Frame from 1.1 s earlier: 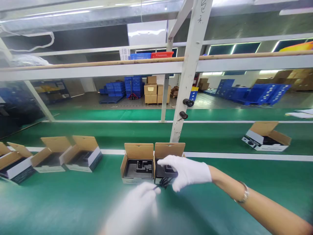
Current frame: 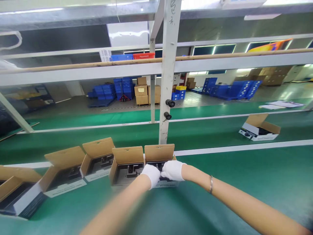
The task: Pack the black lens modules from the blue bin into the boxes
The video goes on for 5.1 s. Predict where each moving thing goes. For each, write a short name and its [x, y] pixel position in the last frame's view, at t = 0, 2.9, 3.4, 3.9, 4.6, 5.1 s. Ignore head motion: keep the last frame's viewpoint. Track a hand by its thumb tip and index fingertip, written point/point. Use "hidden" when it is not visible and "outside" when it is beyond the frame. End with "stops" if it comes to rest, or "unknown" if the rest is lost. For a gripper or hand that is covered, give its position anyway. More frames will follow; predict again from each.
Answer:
black lens module with cable: hidden hidden hidden hidden [145, 191] [156, 215]

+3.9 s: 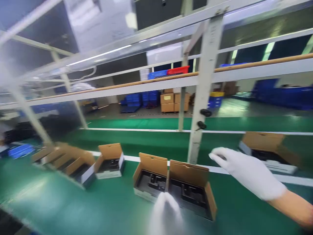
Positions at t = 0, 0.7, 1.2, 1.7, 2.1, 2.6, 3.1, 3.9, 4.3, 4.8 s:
open cardboard box with black tray: [191, 189] [191, 189] [191, 189] [191, 189] [191, 189] [191, 189] [191, 189] [191, 189] [191, 189] [252, 201]
black lens module with cable: hidden [182, 193] [196, 218] [200, 224] [197, 209] [204, 195] [197, 205] [214, 202] [205, 203] hidden
left hand: [164, 192]/[175, 211] [182, 179]/[189, 190] [192, 194]/[205, 203] [189, 204]/[201, 204] [175, 197]/[194, 221] unknown
right hand: [220, 151]/[217, 152] [206, 153]/[201, 149] [201, 223]/[197, 222] [199, 225]/[181, 211] [206, 214]/[194, 196] [218, 201]/[210, 195] [210, 229]/[192, 197] [232, 206]/[231, 212] [220, 217]/[217, 216] outside/[253, 234]

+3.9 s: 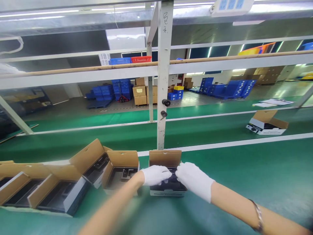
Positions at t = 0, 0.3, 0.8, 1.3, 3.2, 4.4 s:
open cardboard box with black tray: [166, 173] [166, 173] [190, 170] hidden [227, 131] [227, 131]
open cardboard box with black tray: [121, 171] [121, 171] [121, 171] [148, 160] [147, 174] [147, 174]
left hand: [170, 175]/[170, 182] [165, 189]/[161, 186] [125, 176]/[120, 168] [133, 164]/[133, 168] [198, 220]/[198, 211] [133, 184]/[140, 195]
right hand: [184, 174]/[184, 179] [177, 185]/[176, 185] [199, 189]/[196, 188] unknown

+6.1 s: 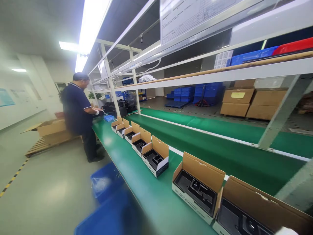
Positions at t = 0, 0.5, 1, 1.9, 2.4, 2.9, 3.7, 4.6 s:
black lens module with cable: hidden hidden outside outside [268, 231] [267, 232] outside outside

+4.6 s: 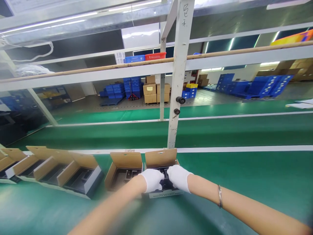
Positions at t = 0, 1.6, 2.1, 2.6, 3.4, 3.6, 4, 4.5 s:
open cardboard box with black tray: [125, 172] hidden hidden [173, 166] stops
black lens module with cable: hidden outside outside hidden [187, 191] [160, 179] [173, 195] [181, 198]
right hand: [174, 183]/[173, 181] [303, 186]/[297, 177] outside unknown

